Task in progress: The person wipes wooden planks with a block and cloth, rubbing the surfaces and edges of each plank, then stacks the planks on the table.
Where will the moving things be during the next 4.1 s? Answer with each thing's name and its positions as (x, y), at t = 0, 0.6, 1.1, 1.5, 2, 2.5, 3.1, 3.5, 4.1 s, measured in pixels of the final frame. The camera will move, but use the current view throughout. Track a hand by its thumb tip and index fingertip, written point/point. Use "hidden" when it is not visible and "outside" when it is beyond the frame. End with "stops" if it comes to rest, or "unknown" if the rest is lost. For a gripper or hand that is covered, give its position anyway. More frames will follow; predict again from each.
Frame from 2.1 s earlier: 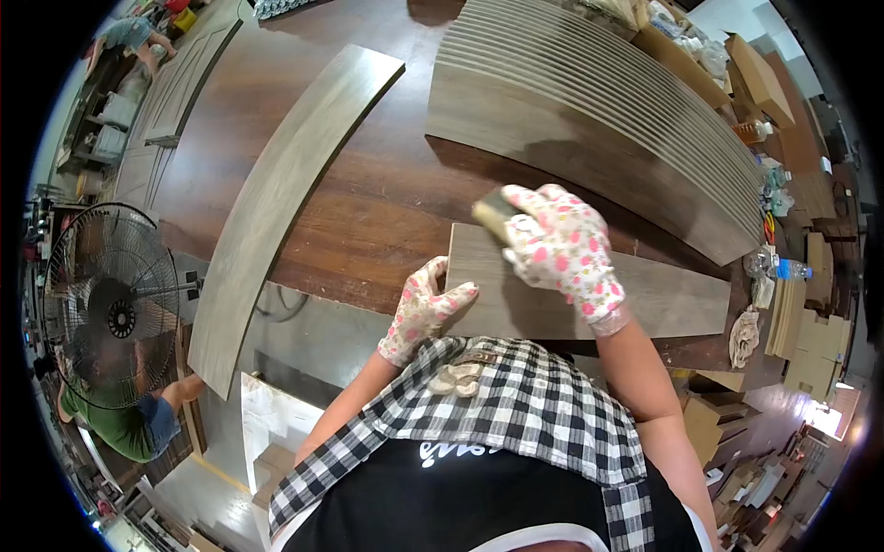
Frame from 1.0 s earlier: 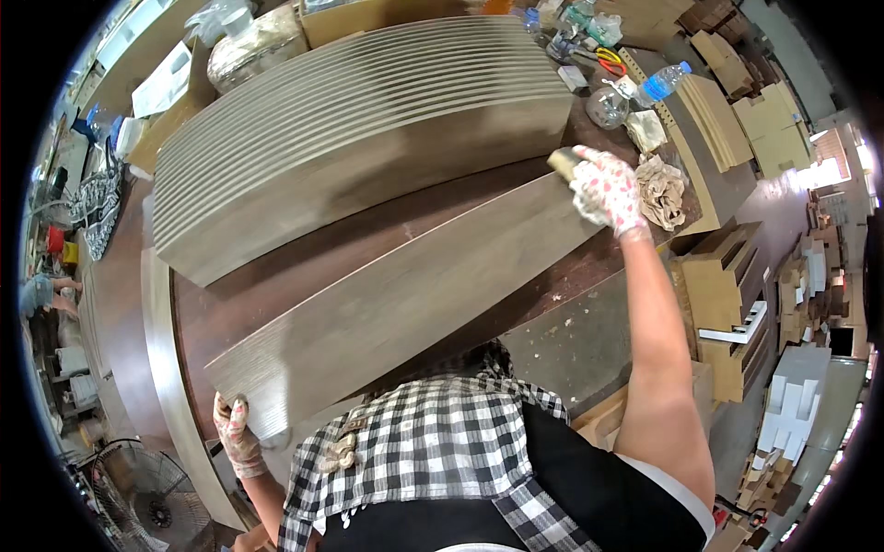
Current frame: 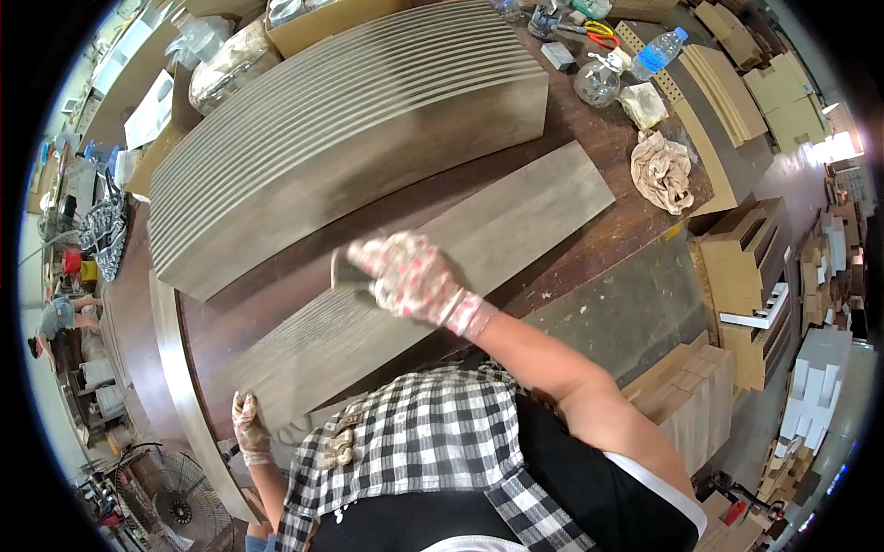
sanding block: (351, 269) (341, 302) (257, 376) (517, 185) (540, 270) (481, 202) (209, 378) (213, 354) (202, 310)
white cloth: (387, 293) (379, 330) (290, 390) (521, 225) (552, 311) (505, 254) (236, 377) (238, 350) (229, 304)
grey wooden plank: (421, 283) (380, 303) (364, 296) (348, 309) (329, 314) (303, 290) (176, 413) (185, 411) (200, 434)
left hand: (248, 399)/(245, 391) (234, 375)/(274, 367) (249, 359)/(273, 346) (244, 357)/(276, 342) (254, 327)/(259, 326) (226, 395)/(230, 388) (256, 515)/(259, 508) (257, 498)/(262, 495) (272, 478)/(276, 479)
right hand: (387, 256)/(385, 243) (373, 316)/(361, 294) (284, 378)/(253, 348) (517, 205)/(527, 181) (567, 269)/(533, 271) (504, 214)/(465, 203) (209, 369)/(214, 368) (229, 358)/(224, 349) (202, 296)/(208, 305)

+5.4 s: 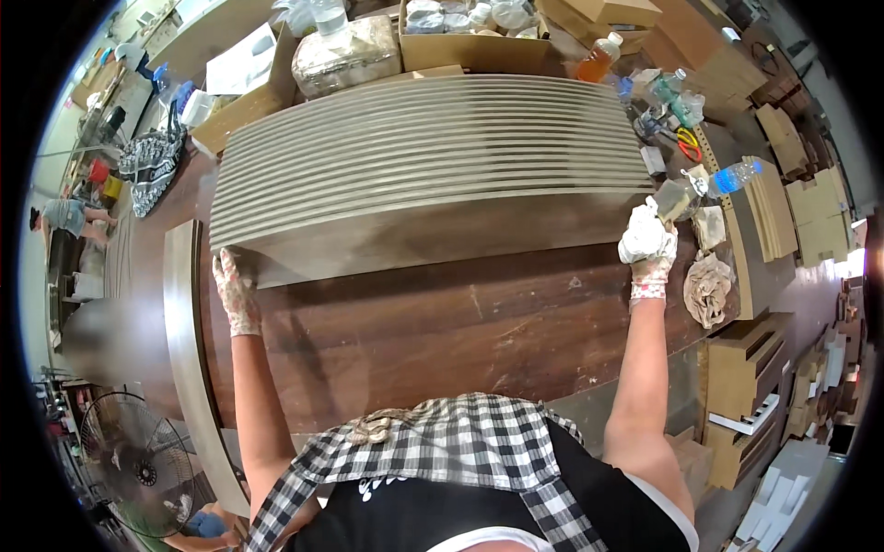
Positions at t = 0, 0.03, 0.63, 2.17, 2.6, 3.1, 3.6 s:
sanding block: (673, 200) (672, 201) (676, 313) (407, 299) (544, 260) (605, 243) (567, 238)
white cloth: (642, 235) (642, 236) (651, 347) (439, 339) (560, 304) (618, 283) (563, 282)
grey wooden plank: (442, 230) (442, 232) (437, 315) (408, 378) (442, 350) (440, 333) (443, 328)
left hand: (228, 257)/(219, 252) (220, 253)/(220, 252) (241, 349)/(240, 329) (350, 395)/(340, 356) (301, 402)/(291, 362) (243, 414)/(232, 379) (235, 410)/(225, 378)
right hand: (673, 221)/(653, 202) (672, 224)/(652, 204) (682, 334)/(663, 307) (415, 326)/(397, 300) (544, 284)/(550, 267) (614, 271)/(617, 263) (569, 260)/(573, 258)

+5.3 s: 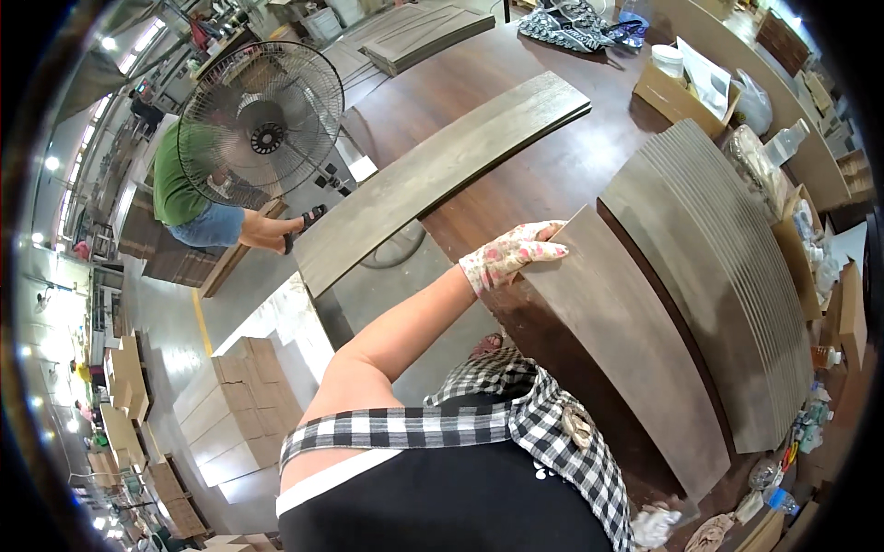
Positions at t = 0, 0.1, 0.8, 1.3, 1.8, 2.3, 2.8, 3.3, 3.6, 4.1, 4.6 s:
sanding block: hidden (669, 491) (712, 343) (499, 162) (497, 191) (702, 335) (769, 459) (691, 519) (688, 508) (660, 354) (613, 286)
white cloth: (653, 526) (643, 511) (675, 390) (509, 208) (513, 235) (666, 374) (739, 452) (658, 517) (654, 522) (642, 392) (610, 332)
grey wooden plank: (642, 345) (646, 341) (449, 223) (369, 187) (429, 155) (527, 158) stops
grey wooden plank: (691, 304) (691, 304) (691, 304) (691, 304) (691, 304) (691, 304) (666, 297) (602, 334) (589, 356) (614, 380) (631, 402)
left hand: (569, 258)/(579, 230) (568, 253)/(578, 226) (370, 251)/(372, 228) (297, 306)/(295, 291) (303, 270)/(298, 265) (530, 149)/(530, 134) (564, 132)/(565, 122) (481, 188)/(485, 174) (483, 224)/(496, 210) (530, 279)/(544, 260) (560, 314)/(577, 290)
right hand: (695, 500)/(703, 487) (718, 485)/(718, 466) (717, 364)/(683, 336) (511, 170)/(498, 170) (522, 202)/(513, 196) (708, 367)/(697, 336) (759, 458)/(751, 460) (677, 521)/(693, 500) (677, 513)/(687, 496) (646, 373)/(662, 366) (608, 314)/(620, 284)

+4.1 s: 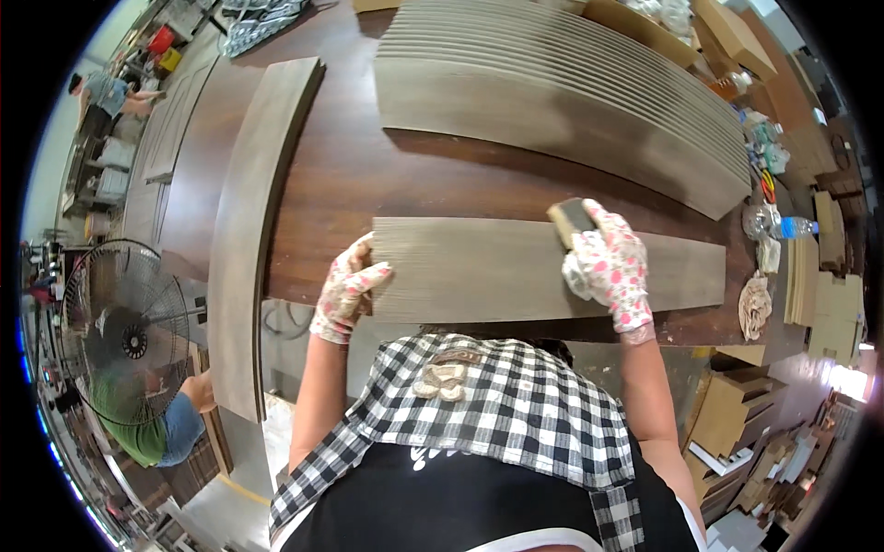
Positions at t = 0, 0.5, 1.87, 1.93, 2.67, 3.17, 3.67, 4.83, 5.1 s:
sanding block: (570, 221) (458, 214) (728, 241) (708, 234) (527, 223) (552, 202) (403, 225) (420, 121) (518, 163)
white cloth: (583, 269) (494, 258) (726, 275) (711, 271) (539, 286) (546, 257) (462, 254) (446, 177) (534, 242)
grey wooden plank: (552, 268) (581, 278) (554, 265) (551, 264) (548, 259) (569, 237) (576, 239) (579, 262) (581, 264)
left hand: (386, 271)/(388, 237) (435, 281)/(436, 240) (324, 263)/(324, 224) (326, 263)/(326, 222) (296, 221)/(325, 207) (352, 218)/(404, 214) (363, 228)/(420, 227) (404, 275)/(401, 233) (399, 266)/(400, 235)
right hand: (572, 250)/(583, 229) (476, 245)/(465, 204) (730, 247)/(730, 244) (713, 253)/(718, 240) (554, 257)/(572, 223) (547, 241)/(571, 204) (441, 242)/(401, 211) (454, 135)/(450, 117) (533, 215)/(550, 168)

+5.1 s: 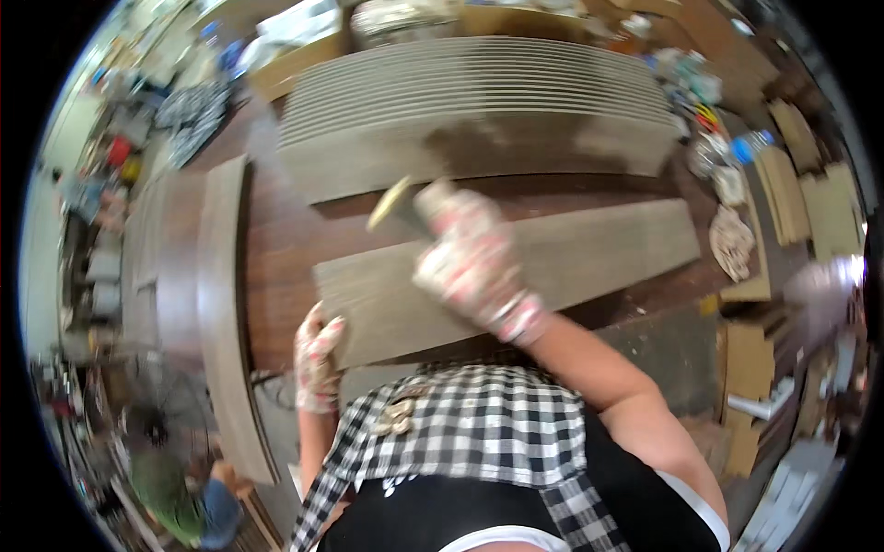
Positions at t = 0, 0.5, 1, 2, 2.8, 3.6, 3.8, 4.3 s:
sanding block: (399, 208) (674, 217) (695, 227) (663, 258) (641, 318) (455, 227) (267, 273) (240, 303)
white cloth: (437, 272) (664, 241) (677, 255) (670, 293) (653, 352) (478, 293) (311, 303) (276, 315)
grey wooden plank: (518, 272) (471, 294) (463, 293) (464, 284) (461, 278) (335, 302) (253, 331) (247, 331)
left hand: (340, 324)/(341, 297) (264, 352)/(267, 336) (251, 318)/(268, 318) (253, 317)/(254, 310) (257, 303)/(268, 306) (241, 475)/(237, 463) (281, 521)/(278, 512) (273, 490)/(279, 482)
right hand: (432, 248)/(426, 202) (665, 225)/(680, 224) (691, 232)/(689, 229) (675, 270)/(678, 251) (655, 330)/(650, 310) (478, 244)/(451, 208) (285, 273)/(275, 256) (250, 292)/(244, 287)

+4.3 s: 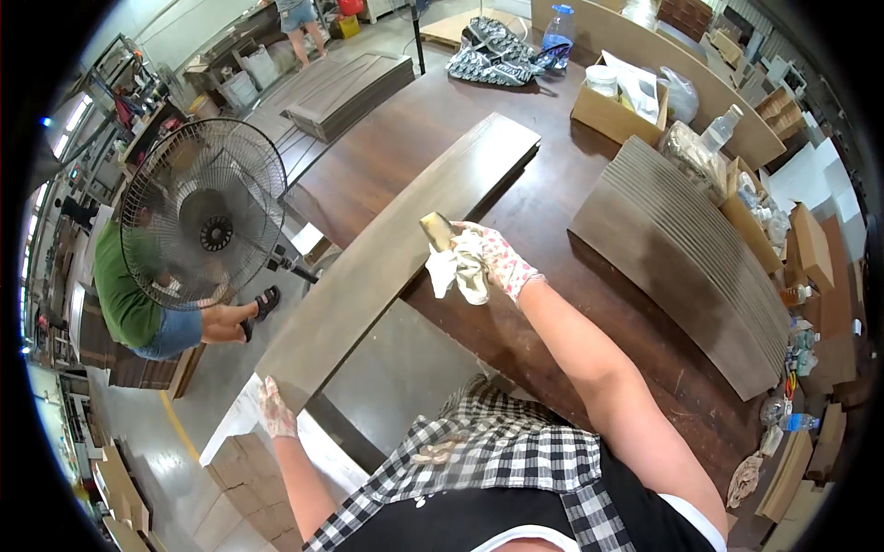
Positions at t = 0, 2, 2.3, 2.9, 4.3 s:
sanding block: (438, 232) (753, 430) (742, 434) (740, 427) (637, 335)
white cloth: (459, 272) (724, 437) (714, 446) (716, 445) (635, 382)
grey wooden plank: (387, 248) (509, 239) stops
grey wooden plank: (663, 290) (631, 342) (620, 368) (619, 356) (629, 402)
left hand: (263, 380)/(271, 376) (518, 218)/(514, 226) (550, 258)/(545, 244) (540, 233)/(535, 229) (559, 348)/(561, 328)
right hand: (460, 235)/(451, 224) (741, 434)/(745, 423) (735, 445)/(739, 438) (737, 441)/(740, 433) (642, 358)/(649, 327)

